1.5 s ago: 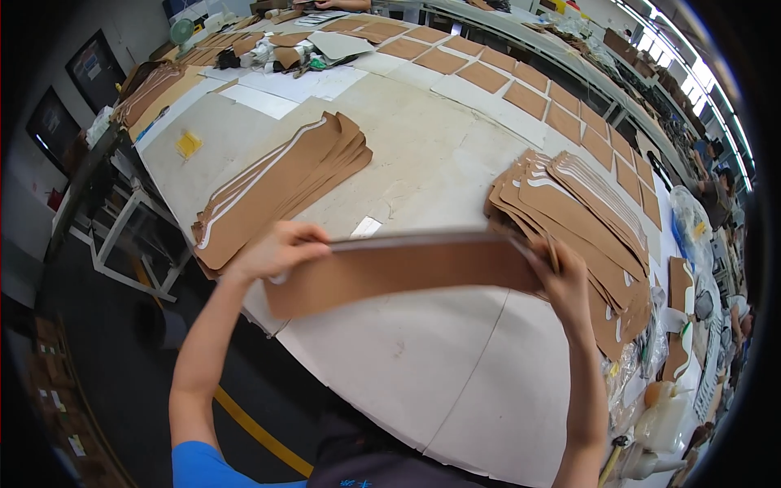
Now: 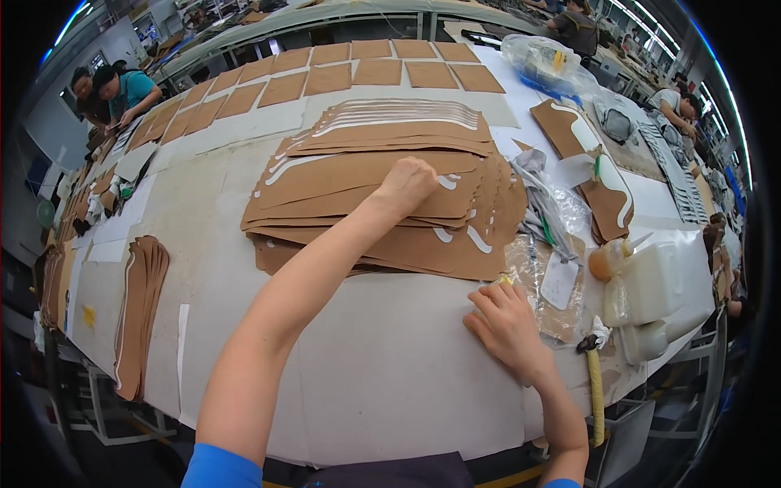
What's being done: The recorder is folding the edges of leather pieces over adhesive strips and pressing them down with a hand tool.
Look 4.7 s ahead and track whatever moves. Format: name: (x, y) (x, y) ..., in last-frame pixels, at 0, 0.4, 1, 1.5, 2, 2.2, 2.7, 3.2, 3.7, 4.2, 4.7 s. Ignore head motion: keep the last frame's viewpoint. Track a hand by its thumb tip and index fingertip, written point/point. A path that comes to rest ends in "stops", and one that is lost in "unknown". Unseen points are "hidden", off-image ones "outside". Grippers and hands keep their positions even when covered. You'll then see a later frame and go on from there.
long brown leather piece with white strip: (360, 178) (359, 175) (151, 175) (278, 382) (278, 383) (287, 384) (291, 384) (291, 384) (293, 385) (285, 386) (284, 383)
flat tan pressing tool with grey end: (503, 293) (492, 342) stops
left hand: (415, 184)/(419, 177) (415, 172)/(420, 157) (106, 193)/(110, 186) (321, 390)/(332, 379) (371, 392)/(373, 368) (369, 377)/(373, 364) (377, 372)/(377, 368) (373, 370)/(373, 369) (371, 371)/(373, 371) (361, 361)/(371, 361) (355, 381)/(363, 366)
right hand: (471, 318)/(475, 300) (436, 215)/(439, 196) (417, 206)/(421, 182) (389, 337)/(378, 347) (401, 380)/(399, 370) (399, 379)/(397, 367) (393, 375)/(391, 371) (395, 373)/(392, 371) (401, 378)/(387, 372) (406, 382)/(385, 374) (402, 379)/(374, 360)

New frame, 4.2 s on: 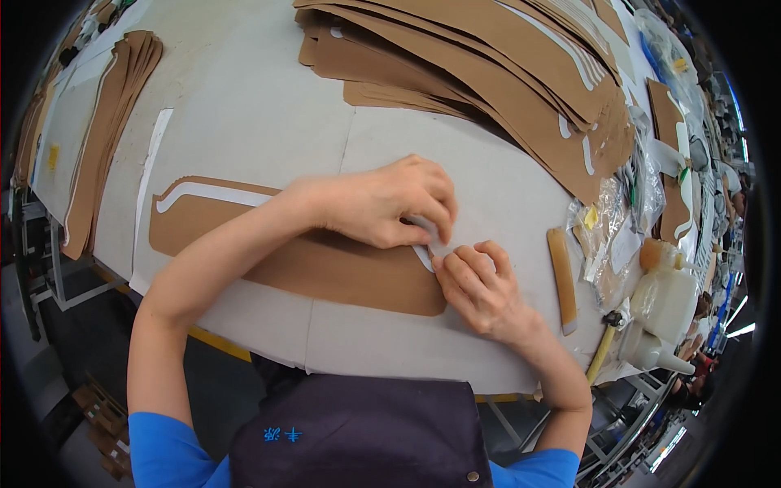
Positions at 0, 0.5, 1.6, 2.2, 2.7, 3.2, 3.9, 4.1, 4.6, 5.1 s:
long brown leather piece with white strip: (295, 248) (294, 241) (358, 252) (351, 256) (338, 261) (334, 256) (342, 253) (349, 253) (342, 258) (364, 253)
left hand: (418, 236)/(434, 241) (396, 260)/(419, 245) (268, 221)/(255, 176) (265, 239)/(264, 226) (263, 209)/(258, 199) (260, 210)/(262, 207) (261, 222)/(264, 210) (255, 223)/(264, 206) (251, 223)/(264, 209) (237, 210)/(244, 201)
right hand: (456, 281)/(440, 264) (453, 276)/(435, 240) (434, 279)/(427, 261) (291, 201)/(285, 202) (297, 205)/(281, 205) (310, 208)/(275, 207) (302, 196)/(290, 195) (300, 191)/(293, 194) (311, 212)/(286, 207) (462, 194)/(451, 155)

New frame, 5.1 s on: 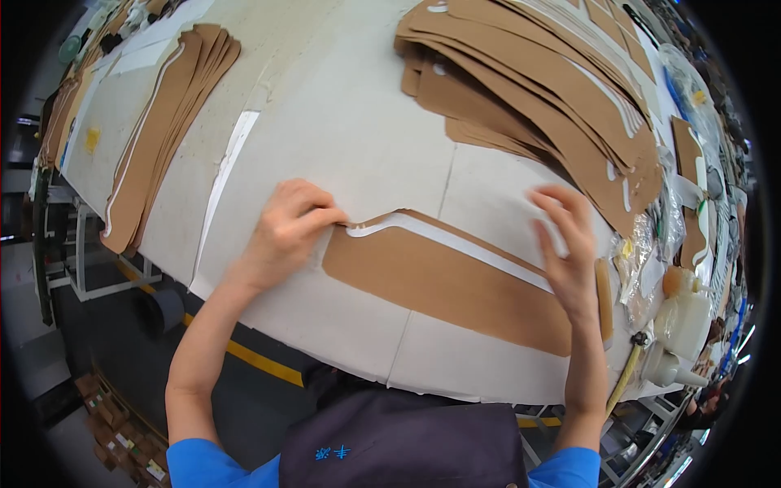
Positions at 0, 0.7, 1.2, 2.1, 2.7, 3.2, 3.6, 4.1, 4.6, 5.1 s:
long brown leather piece with white strip: (451, 276) (467, 281) (455, 259) (393, 240) stops
flat tan pressing tool with grey end: (604, 300) (607, 284) (571, 290) (545, 336) (532, 348) (535, 342) (538, 332) (539, 315) (538, 294) (533, 272)
left hand: (325, 224)/(336, 216) (364, 221)/(372, 195) (333, 152)/(337, 143) (444, 338)/(463, 325) (449, 341)/(471, 324) (448, 346)/(469, 326) (449, 346)/(466, 325) (447, 345)/(464, 325) (442, 339)/(458, 316) (438, 321)/(455, 301)
right hand: (536, 227)/(533, 194) (603, 309)/(613, 288) (565, 304)/(556, 278) (522, 351)/(514, 320) (501, 361)/(500, 330) (505, 354)/(500, 327) (508, 349)/(503, 323) (510, 340)/(507, 326) (508, 324)/(506, 314) (499, 303)/(497, 294)

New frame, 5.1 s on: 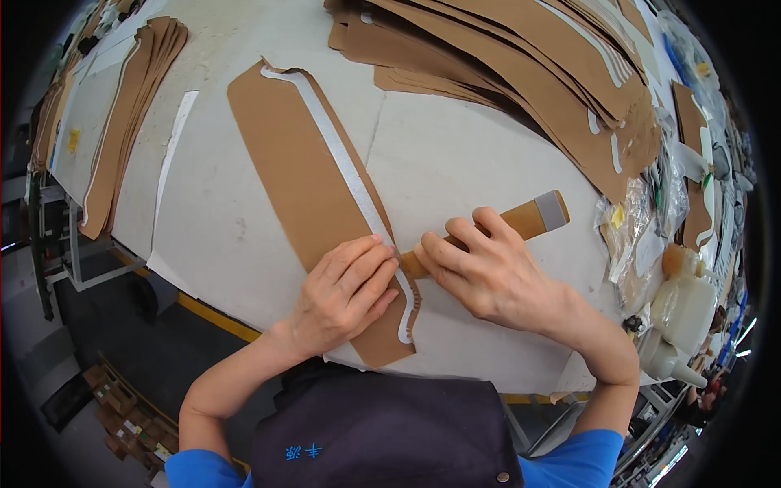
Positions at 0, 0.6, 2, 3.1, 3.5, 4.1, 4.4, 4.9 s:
long brown leather piece with white strip: (321, 205) (316, 199) (291, 172) (301, 217) stops
flat tan pressing tool with grey end: (486, 237) (469, 195) (406, 88) (393, 103) (389, 104) (377, 86) (364, 79) (341, 67)
left hand: (384, 292)/(395, 270) (368, 250)/(370, 221) (333, 163)/(311, 111) (339, 215)/(318, 160) (335, 223)/(313, 166) (332, 221)/(314, 170) stops
right hand: (447, 273)/(444, 262) (437, 241)/(433, 225) (390, 127)/(363, 111) (385, 147)/(350, 128) (374, 152)/(347, 131) (359, 137)/(346, 125) (349, 131)/(342, 120) (333, 120)/(315, 116)

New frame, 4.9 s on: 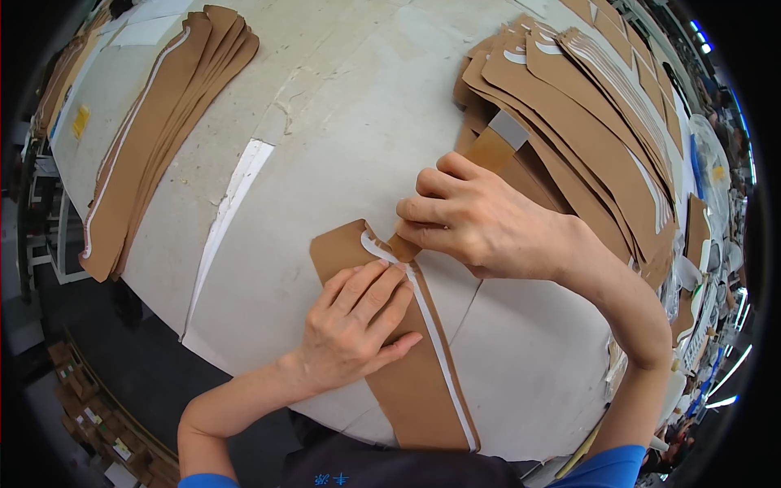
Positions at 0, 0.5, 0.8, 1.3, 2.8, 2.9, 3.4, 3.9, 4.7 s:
long brown leather piece with white strip: (398, 342) (407, 364) (410, 367) (414, 379) (161, 142) (162, 140) (156, 151) stops
long brown leather piece with white strip: hidden hidden hidden hidden hidden hidden (591, 144) (582, 127) hidden
flat tan pressing tool with grey end: (461, 185) (529, 342) (496, 422) (483, 450) (593, 342) (591, 362) (580, 374) (575, 375) (586, 386)
left hand: (407, 334)/(406, 289) (392, 305)/(386, 270) (381, 291)/(383, 266) (391, 313)/(425, 281) (127, 190)/(121, 187) (119, 188)/(108, 183) (619, 200)/(624, 190) (639, 162)/(642, 152) unknown
right hand: (440, 244)/(423, 234) (514, 351)/(522, 326) (482, 428)/(494, 407) (463, 442)/(478, 437) (582, 343)/(604, 327) (580, 364)/(599, 351) (567, 376)/(591, 359) (560, 380)/(583, 363) (569, 383)/(584, 345)

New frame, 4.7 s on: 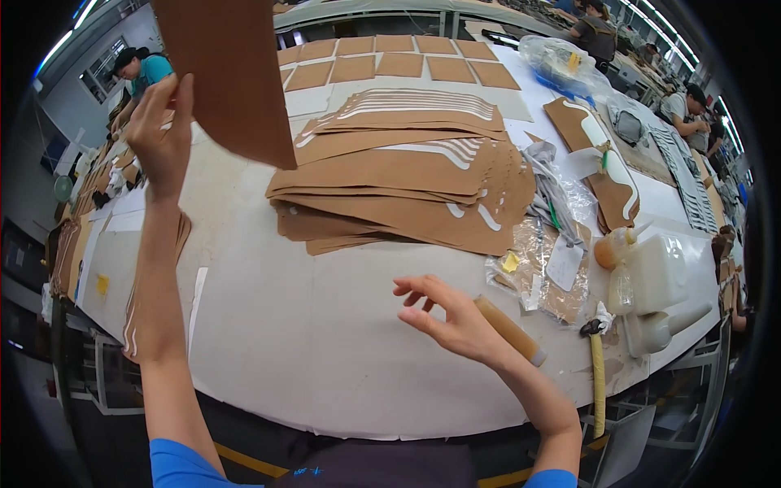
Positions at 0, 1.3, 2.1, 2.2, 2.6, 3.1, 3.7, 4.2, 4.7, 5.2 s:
long brown leather piece with white strip: (229, 73) (309, 334) (312, 334) (312, 335) (308, 332) (304, 334) (349, 343) (343, 350) (330, 355) (322, 349)
left hand: (188, 79)/(182, 75) (392, 333)/(395, 328) (383, 329)/(393, 335) (383, 331)/(394, 334) (360, 328)/(375, 320) (373, 335)/(387, 322) (271, 325)/(272, 309) (290, 334)/(282, 320) (280, 328)/(279, 321) (277, 341)/(274, 327)
right hand: (402, 317)/(396, 284) (408, 339)/(405, 332) (418, 344)/(405, 337) (420, 347)/(407, 339) (416, 350)/(403, 333) (416, 349)/(393, 324) (505, 369)/(493, 354) (299, 315)/(288, 308) (295, 317)/(291, 318) (299, 318)/(290, 320)

